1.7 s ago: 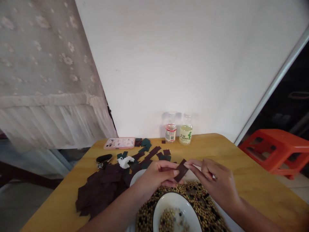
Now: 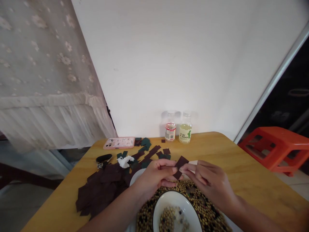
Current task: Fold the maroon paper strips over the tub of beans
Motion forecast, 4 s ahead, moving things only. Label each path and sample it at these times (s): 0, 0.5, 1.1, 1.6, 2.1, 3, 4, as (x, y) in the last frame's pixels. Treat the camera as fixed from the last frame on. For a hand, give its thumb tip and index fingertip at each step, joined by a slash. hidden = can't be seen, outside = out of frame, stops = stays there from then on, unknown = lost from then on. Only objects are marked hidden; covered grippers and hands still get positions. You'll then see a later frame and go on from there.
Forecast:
right hand: (187, 171)/(187, 177) (186, 177)/(189, 187) (185, 176)/(191, 187) (188, 169)/(200, 186) (187, 170)/(198, 185) (192, 164)/(210, 184) (191, 166)/(210, 186)

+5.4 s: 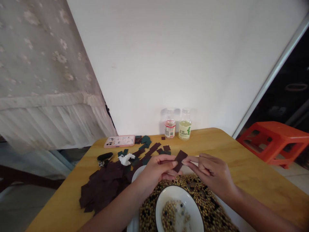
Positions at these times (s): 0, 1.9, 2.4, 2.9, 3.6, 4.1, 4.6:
maroon paper strip: (154, 148) (154, 148) (154, 148) (154, 148) (155, 145) (160, 140) (177, 156)
right hand: (190, 163)/(209, 179) outside (223, 215)/(207, 215) (213, 208)/(196, 198) (206, 205)/(204, 209) (208, 191)/(203, 197) (182, 153)/(185, 150)

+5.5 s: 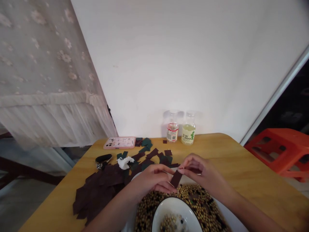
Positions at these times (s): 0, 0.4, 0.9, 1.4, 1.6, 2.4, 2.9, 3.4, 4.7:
right hand: (180, 169)/(184, 169) (180, 170)/(183, 171) (179, 177)/(177, 177) (179, 174)/(180, 174) (180, 175)/(179, 175) (180, 175)/(179, 176) stops

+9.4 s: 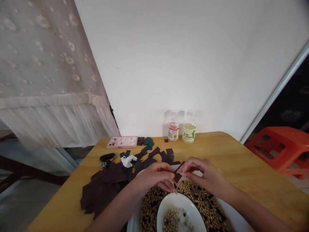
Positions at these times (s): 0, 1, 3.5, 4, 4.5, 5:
maroon paper strip: (178, 175) (179, 173) hidden (182, 185) (184, 183) (181, 181)

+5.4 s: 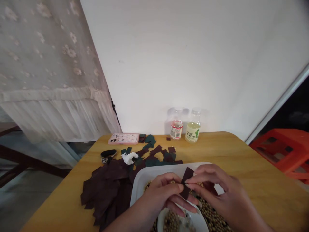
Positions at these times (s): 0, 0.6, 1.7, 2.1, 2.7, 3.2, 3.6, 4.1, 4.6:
maroon paper strip: (186, 183) (187, 184) (189, 185) (187, 186) (190, 191) (191, 197) (190, 197) (190, 190) (189, 189)
left hand: (185, 185)/(184, 188) (187, 187)/(184, 189) (187, 188)/(184, 190) (187, 187)/(183, 190) (190, 192)/(186, 194) (192, 194)/(188, 196) (190, 193)/(188, 195) (190, 191)/(186, 195) (188, 190)/(184, 191)
right hand: (192, 182)/(191, 180) (194, 182)/(211, 191) (196, 185)/(227, 209) (195, 185)/(226, 209) (194, 184)/(226, 204) (194, 185)/(226, 208) stops

